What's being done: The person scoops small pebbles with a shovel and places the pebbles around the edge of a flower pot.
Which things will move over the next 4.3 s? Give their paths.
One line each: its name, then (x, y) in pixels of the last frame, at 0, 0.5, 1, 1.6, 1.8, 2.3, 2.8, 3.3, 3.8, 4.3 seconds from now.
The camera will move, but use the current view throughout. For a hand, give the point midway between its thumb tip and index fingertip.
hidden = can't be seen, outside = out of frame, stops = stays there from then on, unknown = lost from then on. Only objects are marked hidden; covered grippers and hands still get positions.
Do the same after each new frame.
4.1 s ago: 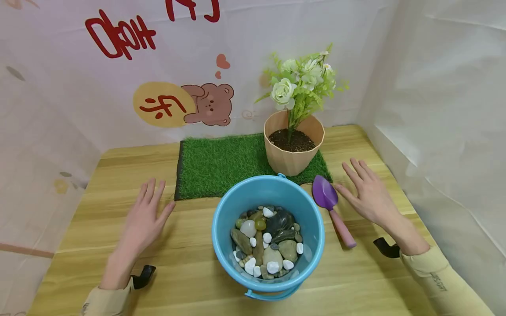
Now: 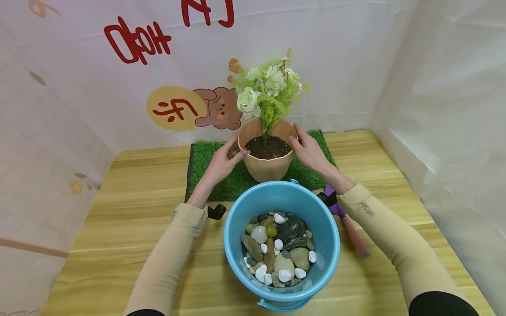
purple shovel with pink handle: (343, 216) (343, 216) (343, 216) (343, 216) (343, 216) (343, 216) (344, 216) (350, 208) (358, 184) (339, 177)
left hand: (243, 141) (242, 141) (230, 148) (226, 171) (231, 177) (238, 186) (246, 191) stops
right hand: (294, 129) (295, 130) (315, 146) (341, 188) (345, 199) (347, 214) (347, 229) (357, 215) (365, 191) (346, 184)

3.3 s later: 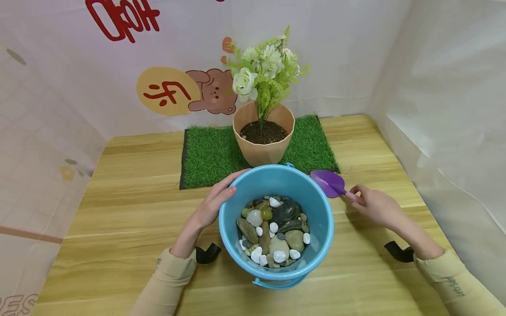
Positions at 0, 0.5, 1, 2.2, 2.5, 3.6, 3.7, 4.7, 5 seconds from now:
purple shovel with pink handle: (345, 192) (354, 169) (336, 161) (296, 191) (292, 197) (278, 209) (278, 209) (282, 208) (287, 207)
round translucent white pebble: (255, 218) (255, 218) (255, 218) (255, 218) (255, 218) (250, 217) (250, 217) (238, 214) (242, 212)
round yellow-green pebble: (266, 213) (266, 213) (266, 213) (266, 213) (266, 213) (259, 227) (256, 227) (252, 220) (256, 219)
right hand: (351, 199) (361, 175) (343, 169) (312, 193) (311, 196) (290, 212) (291, 212) (298, 215) (301, 215)

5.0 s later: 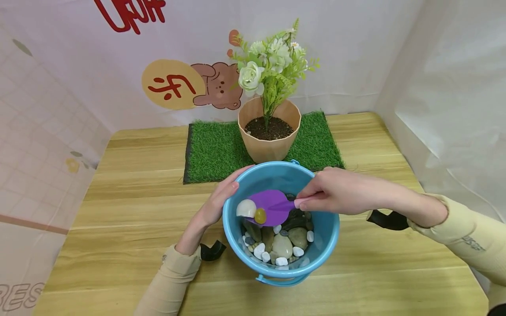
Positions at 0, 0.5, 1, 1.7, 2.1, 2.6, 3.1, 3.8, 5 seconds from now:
purple shovel with pink handle: (292, 205) (309, 185) (311, 152) (289, 129) (282, 125) (277, 126) (275, 127) (284, 130) (307, 126)
round translucent white pebble: (246, 209) (260, 183) (268, 143) (255, 121) (251, 118) (250, 121) (251, 122) (255, 126) (255, 126)
round yellow-green pebble: (260, 216) (275, 191) (280, 152) (267, 126) (262, 122) (258, 125) (258, 124) stops
right hand: (306, 214) (316, 192) (324, 161) (300, 136) (294, 130) (287, 131) (283, 131) (295, 127) (313, 131)

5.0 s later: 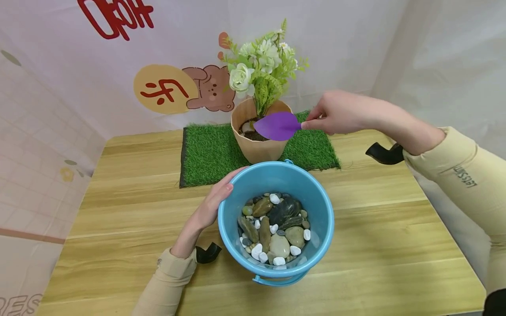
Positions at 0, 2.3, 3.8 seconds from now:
purple shovel with pink handle: (299, 126) (262, 213) (275, 215)
right hand: (305, 130) (279, 220) (287, 217)

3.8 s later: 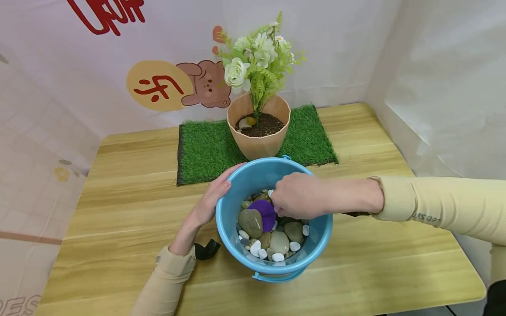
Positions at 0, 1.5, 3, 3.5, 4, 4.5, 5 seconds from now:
purple shovel with pink handle: (274, 212) (281, 207) (298, 121) (283, 118) (271, 125) (278, 117) (290, 107)
large flat gray-brown stone: (251, 222) (245, 220) (264, 118) (252, 118) (245, 127) stops
right hand: (285, 214) (289, 214) (305, 125) (291, 123) (282, 125) (289, 116) (303, 109)

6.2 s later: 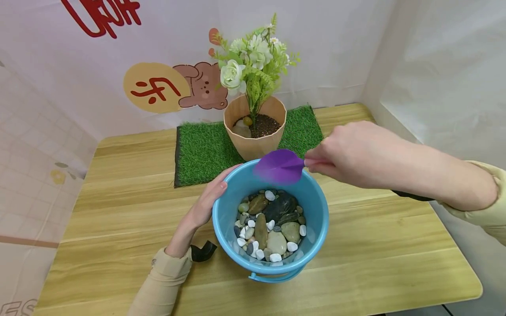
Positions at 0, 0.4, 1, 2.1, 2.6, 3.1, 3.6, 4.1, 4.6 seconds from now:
purple shovel with pink handle: (302, 163) (302, 193) hidden (275, 207) (275, 205) (276, 204) (277, 212) (276, 218) (276, 214)
long brown stone: (261, 229) (261, 229) hidden (252, 231) (251, 232) (251, 232) (250, 235) (248, 230) (248, 230)
small white pebble: (270, 224) (270, 224) hidden (249, 215) (247, 215) (249, 217) (250, 224) (250, 222) (249, 220)
right hand: (318, 172) (317, 197) unknown

